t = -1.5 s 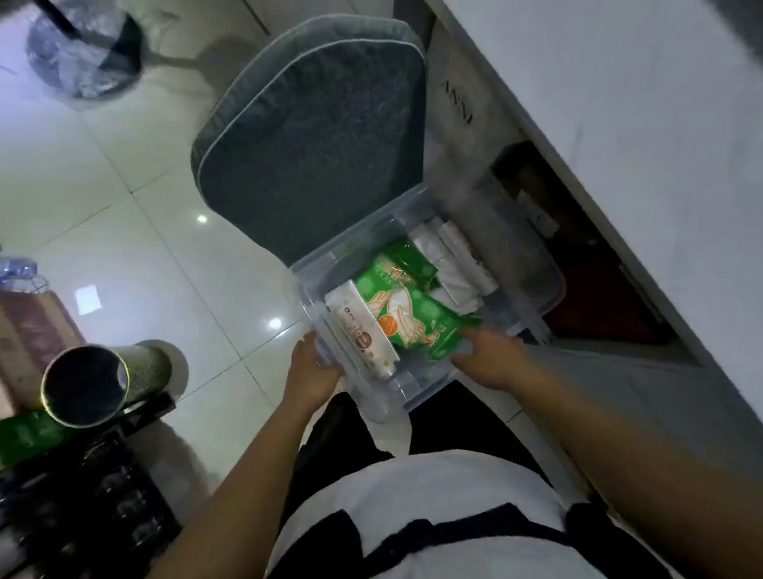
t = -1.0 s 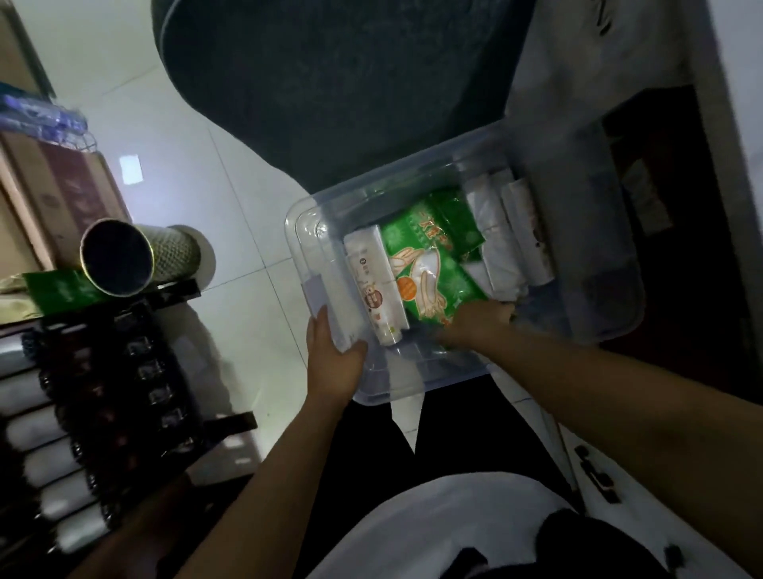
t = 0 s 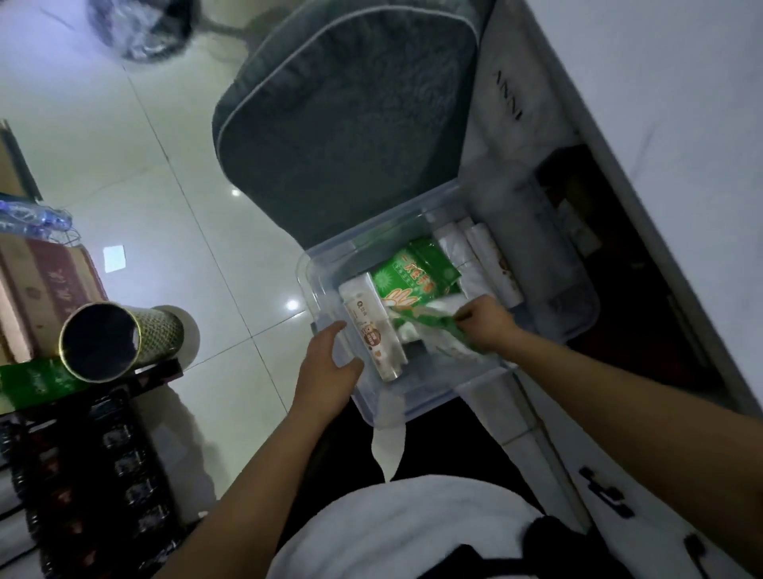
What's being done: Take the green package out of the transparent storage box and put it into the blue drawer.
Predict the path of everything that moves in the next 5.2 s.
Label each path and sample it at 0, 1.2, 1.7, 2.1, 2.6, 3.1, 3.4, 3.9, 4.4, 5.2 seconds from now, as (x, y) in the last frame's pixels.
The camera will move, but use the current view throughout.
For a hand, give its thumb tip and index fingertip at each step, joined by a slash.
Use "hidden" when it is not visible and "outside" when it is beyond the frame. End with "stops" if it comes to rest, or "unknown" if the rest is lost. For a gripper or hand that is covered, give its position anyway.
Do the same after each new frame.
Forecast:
green disposable glove package: (432, 320) (407, 380) (390, 336) (456, 377) (531, 424) (485, 398) (490, 402) (497, 447) outside outside
green disposable glove package: (414, 276) (414, 276) (414, 276) (414, 276) (414, 276) (418, 279) (419, 280) (432, 302) (522, 299) outside
left hand: (359, 362)/(346, 322) (364, 360)/(387, 320) (349, 332)/(352, 281) (412, 370)/(418, 326) (388, 337)/(393, 317) (402, 288)/(401, 272) (408, 289)/(399, 270) (412, 283)/(418, 279) (487, 289)/(504, 285) outside
right hand: (462, 327)/(453, 334) (502, 336)/(505, 320) (423, 389)/(429, 367) (492, 402)/(489, 389) (527, 442)/(533, 433) (470, 418)/(478, 411) (473, 424)/(482, 419) (473, 473)/(489, 465) outside outside

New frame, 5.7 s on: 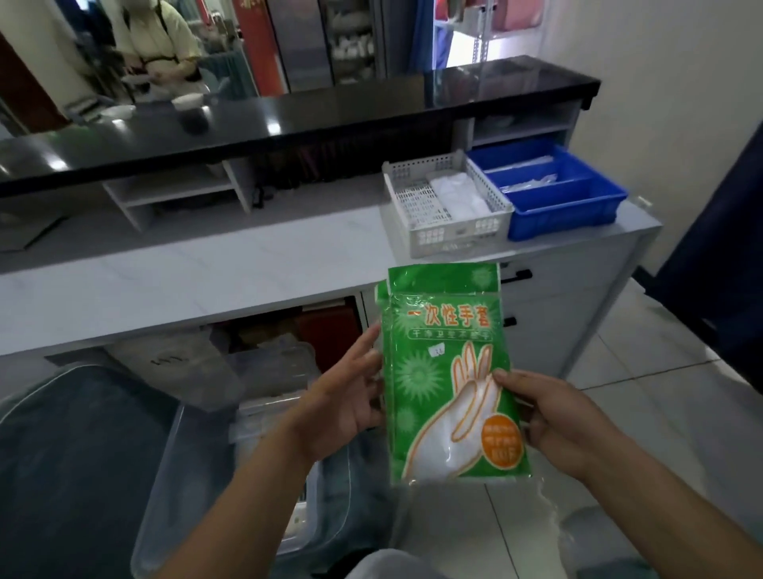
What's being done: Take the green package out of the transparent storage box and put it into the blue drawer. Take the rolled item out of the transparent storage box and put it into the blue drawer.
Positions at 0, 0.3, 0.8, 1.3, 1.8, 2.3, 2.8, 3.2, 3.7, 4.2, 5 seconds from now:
green disposable glove package: (453, 375) (479, 335) (461, 253) (496, 109) (519, 118) (505, 153) (513, 151) (510, 145) (510, 145) (510, 147) hidden
left hand: (392, 359)/(396, 322) (433, 382)/(414, 299) (422, 288)/(411, 230) (466, 153)/(454, 120) (499, 171)/(484, 154) (491, 185)/(477, 173) (491, 184)/(477, 175) (490, 185)/(476, 177) (491, 184)/(478, 175) (491, 183)/(477, 175) (375, 338)/(329, 330)
right hand: (492, 381)/(479, 384) (518, 352)/(511, 349) (489, 247)/(479, 248) (511, 113)/(505, 102) (545, 104)/(534, 104) (522, 143)/(509, 145) (521, 136)/(510, 143) (509, 155)/(506, 146) (510, 156)/(504, 148) (514, 162)/(506, 149) (392, 293)/(373, 275)

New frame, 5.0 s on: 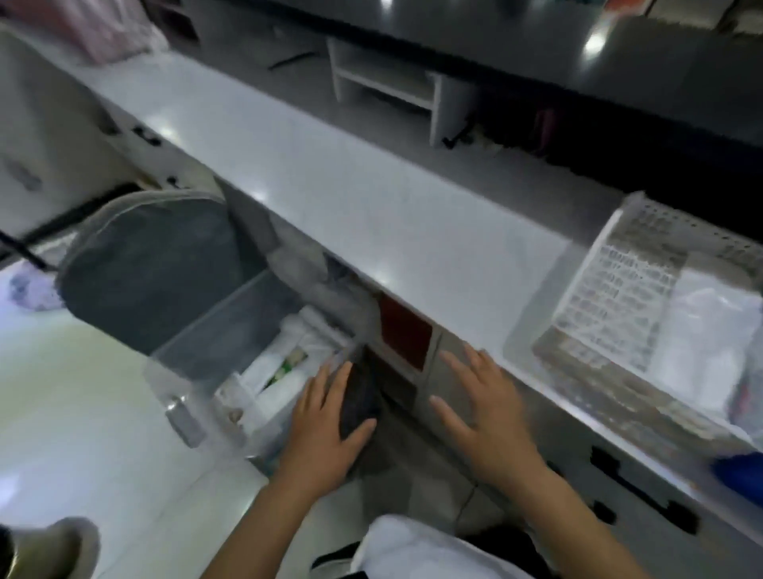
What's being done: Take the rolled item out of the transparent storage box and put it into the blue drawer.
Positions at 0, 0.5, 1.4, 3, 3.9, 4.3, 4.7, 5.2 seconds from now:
white printed roll of bags: (231, 406) (231, 406) (230, 391) (266, 335) (361, 336) (362, 329) (337, 304) (296, 356)
white printed roll of bags: (324, 326) (324, 326) (324, 326) (324, 326) (336, 322) (332, 315) (283, 308) (239, 343)
left hand: (377, 413)/(348, 356) (275, 460)/(237, 429) (266, 390)/(238, 398) (280, 344)/(262, 333) (326, 310)/(328, 317) (328, 300)/(312, 305) (277, 295)/(266, 292) (237, 330)/(239, 312)
right hand: (434, 395)/(444, 348) (314, 399)/(318, 368) (325, 378)/(326, 369) (282, 337)/(287, 334) (360, 355)/(373, 337) (361, 352)/(371, 332) (342, 339)/(344, 310) (316, 378)/(340, 346)

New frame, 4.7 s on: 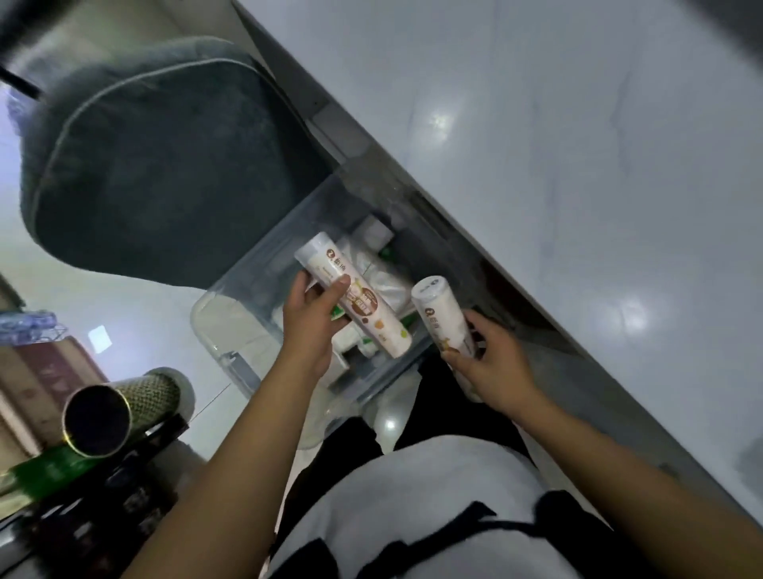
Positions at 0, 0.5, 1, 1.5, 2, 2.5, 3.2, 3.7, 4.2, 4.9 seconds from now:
white printed roll of bags: (449, 334) (393, 542) outside outside outside outside outside stops
white printed roll of bags: (355, 296) (325, 402) outside outside outside outside outside outside outside outside
left hand: (347, 279)/(328, 263) (307, 404)/(304, 358) outside outside outside outside unknown
right hand: (444, 357)/(448, 315) (423, 462)/(457, 419) outside outside outside outside outside outside outside outside

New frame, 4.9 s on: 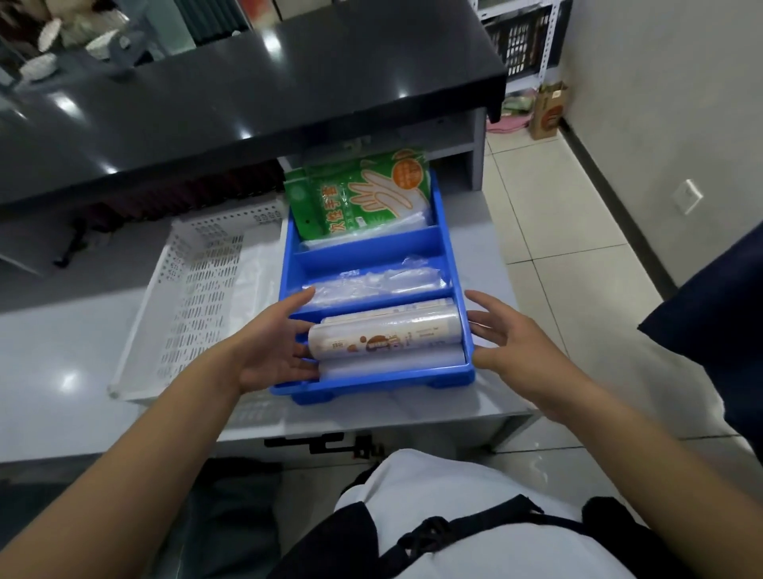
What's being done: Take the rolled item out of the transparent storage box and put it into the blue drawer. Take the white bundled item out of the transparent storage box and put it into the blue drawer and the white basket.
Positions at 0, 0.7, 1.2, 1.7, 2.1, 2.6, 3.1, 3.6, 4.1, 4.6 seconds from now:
white bundle of plastic bags: outside outside outside outside outside outside outside outside (24, 578) (64, 573)
left hand: (318, 292)/(334, 334) (298, 399)/(266, 325) outside outside outside outside outside outside (50, 552)/(61, 549) (95, 514)/(110, 512)
right hand: (463, 354)/(462, 290) (395, 377)/(385, 312) outside outside outside outside outside outside outside/(20, 571) outside/(58, 565)

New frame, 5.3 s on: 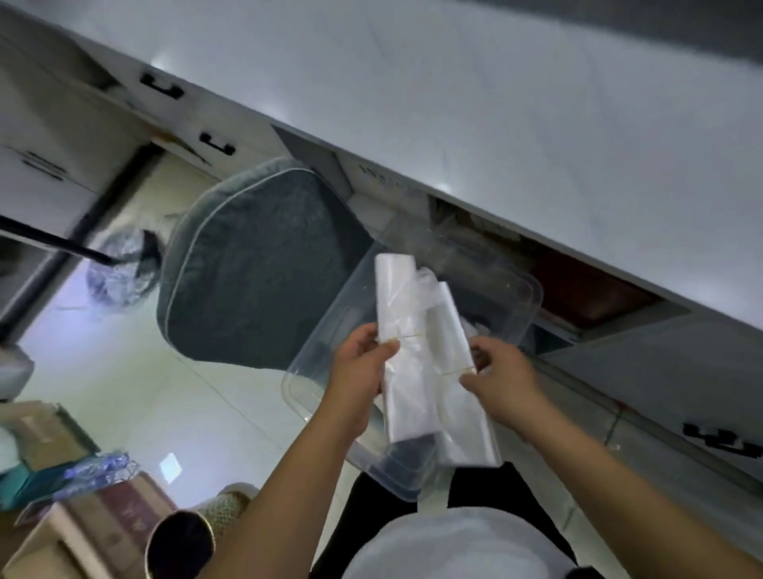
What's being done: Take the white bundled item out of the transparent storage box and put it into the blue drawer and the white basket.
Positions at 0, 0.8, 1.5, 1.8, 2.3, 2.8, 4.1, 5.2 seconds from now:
white bundle of plastic bags: (455, 372) (452, 373) outside outside outside hidden outside outside
white bundle of plastic bags: (404, 346) (422, 337) outside outside outside hidden outside outside
left hand: (396, 340)/(394, 329) (422, 396)/(436, 345) outside/(609, 524) outside outside unknown
right hand: (463, 380)/(451, 363) (424, 399)/(429, 373) outside outside unknown

